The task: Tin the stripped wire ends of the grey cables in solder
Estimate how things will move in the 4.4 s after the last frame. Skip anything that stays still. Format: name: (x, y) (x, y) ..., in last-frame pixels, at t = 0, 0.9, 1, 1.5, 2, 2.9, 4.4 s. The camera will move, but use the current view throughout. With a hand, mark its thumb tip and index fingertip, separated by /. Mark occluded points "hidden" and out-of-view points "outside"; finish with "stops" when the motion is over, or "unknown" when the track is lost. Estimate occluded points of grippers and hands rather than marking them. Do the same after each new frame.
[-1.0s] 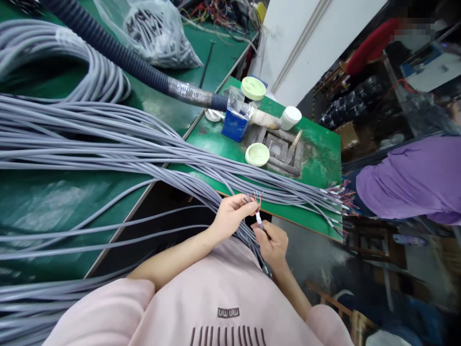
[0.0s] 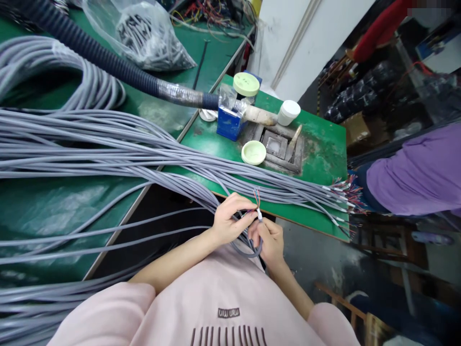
grey cable with stripped wire ends: (260, 227) (259, 226) (259, 227) (255, 227) (253, 225) (277, 212) (272, 214)
left hand: (256, 214)/(257, 209) (255, 199)/(249, 203) (254, 198)/(247, 203) (255, 202)/(246, 201) (251, 202)/(249, 199) (272, 206)/(267, 210) (264, 187)/(260, 189)
right hand: (259, 223)/(253, 238) (255, 228)/(248, 238) (254, 228)/(247, 238) (250, 228)/(244, 239) (247, 227)/(243, 238) (269, 204)/(263, 201) (266, 188)/(264, 192)

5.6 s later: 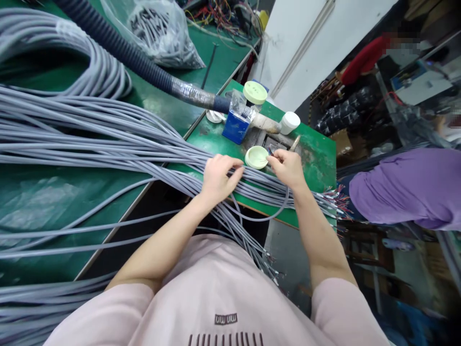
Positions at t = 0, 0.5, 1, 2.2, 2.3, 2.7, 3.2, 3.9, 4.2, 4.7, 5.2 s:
grey cable with stripped wire ends: (284, 205) (283, 200) (285, 197) (290, 188) (290, 187) (301, 189) (299, 270) hidden hidden hidden hidden
grey cable with stripped wire ends: hidden hidden hidden hidden hidden hidden hidden hidden (300, 221) (263, 227) (267, 227)
left hand: (243, 171)/(244, 169) (231, 167)/(232, 166) (231, 167)/(232, 166) (230, 167)/(232, 166) (230, 167)/(232, 166) (230, 167)/(232, 166) (251, 195)/(253, 193) (270, 204)/(269, 201) (271, 219)/(271, 216) (269, 212)/(265, 216) (265, 209)/(261, 211)
right hand: (268, 158)/(275, 166) (258, 155)/(259, 160) (260, 153)/(261, 158) (281, 150)/(282, 154) (280, 150)/(281, 154) (294, 148)/(298, 156) (315, 258)/(313, 262) (269, 232)/(261, 226) (330, 225)/(321, 216) (260, 243)/(252, 239) (266, 231)/(257, 232)

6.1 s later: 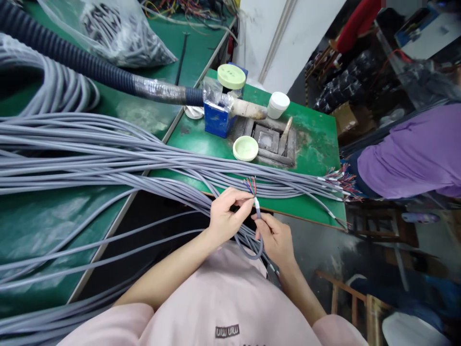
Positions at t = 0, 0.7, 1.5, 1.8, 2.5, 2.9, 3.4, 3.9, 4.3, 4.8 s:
grey cable with stripped wire ends: (259, 215) (252, 216) (265, 246) (265, 236) (262, 232) (266, 232) (287, 197) (285, 190) (287, 188) (300, 176)
left hand: (252, 200)/(254, 198) (251, 198)/(249, 192) (263, 224)/(264, 227) (267, 212)/(260, 214) (258, 202)/(253, 202) (253, 188)/(248, 189) (219, 176)/(222, 175) stops
right hand: (258, 220)/(250, 219) (252, 222)/(247, 226) (261, 213)/(255, 216) (266, 208)/(264, 208) (261, 205)/(262, 203) (255, 187)/(260, 190) (254, 143)/(255, 145) (249, 145)/(246, 146) (251, 143)/(248, 144) (274, 137)/(277, 135)

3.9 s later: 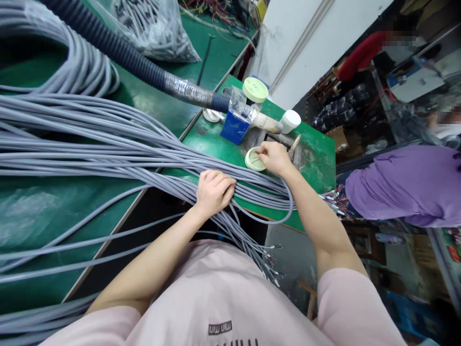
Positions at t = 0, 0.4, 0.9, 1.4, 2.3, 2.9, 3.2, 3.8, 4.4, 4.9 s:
grey cable with stripped wire ends: (291, 204) (294, 202) (304, 192) (300, 188) (296, 204) (296, 202) (303, 191) (297, 191) (296, 199) (292, 201)
right hand: (262, 156)/(258, 156) (264, 155)/(262, 155) (284, 152)/(287, 150) (283, 152)/(284, 150) (268, 154)/(266, 154) (271, 151)/(267, 152) (290, 146)/(287, 146) (286, 150)/(282, 148) (263, 155)/(262, 155) (262, 155)/(259, 156)

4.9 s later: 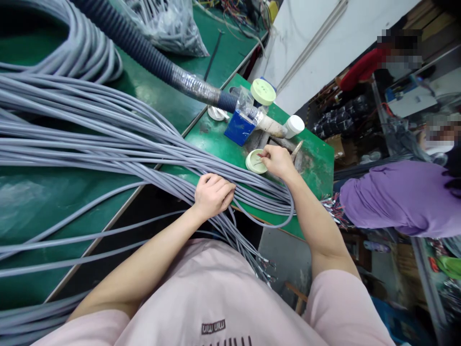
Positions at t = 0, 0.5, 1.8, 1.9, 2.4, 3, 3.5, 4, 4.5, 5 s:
grey cable with stripped wire ends: (292, 207) (303, 199) (309, 223) (306, 238) (298, 263) (284, 228) (275, 259) (268, 265) (262, 259) (256, 252)
left hand: (232, 189)/(236, 189) (231, 190)/(236, 189) (234, 189)/(236, 188) (244, 192)/(245, 192) (295, 220)/(287, 214) (282, 214)/(278, 206) (287, 246)/(286, 251) (279, 251)/(278, 254) (272, 247)/(273, 249) (262, 230)/(264, 230)
right hand: (265, 158)/(261, 159) (277, 153)/(277, 150) (299, 173)/(307, 168) (299, 187)/(306, 184) (292, 214)/(296, 209) (282, 229)/(282, 206) (289, 231)/(279, 224) (286, 217)/(278, 228) (277, 226)/(267, 220) (270, 214)/(265, 215)

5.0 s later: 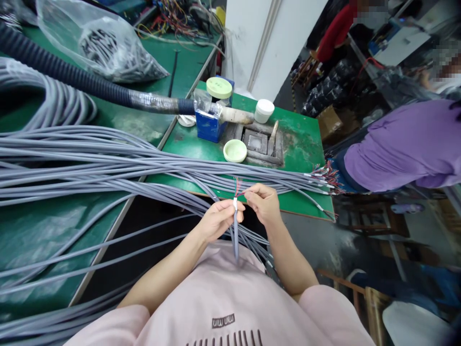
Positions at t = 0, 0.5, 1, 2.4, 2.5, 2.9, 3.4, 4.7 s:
grey cable with stripped wire ends: (236, 229) (236, 224) (238, 224) (269, 157) (269, 156) (267, 155) (288, 141) (267, 209)
left hand: (234, 206)/(242, 208) (234, 201)/(241, 201) (232, 196)/(239, 194) (206, 177)/(208, 175) (206, 178)/(208, 175) (206, 179)/(208, 175) (204, 178)/(207, 175) (225, 189)/(230, 185)
right hand: (244, 193)/(243, 195) (249, 214)/(237, 210) (242, 213)/(227, 211) (240, 136)/(237, 140) (239, 136)/(237, 140) (240, 134)/(238, 139) (272, 119)/(269, 123) (256, 197)/(248, 189)

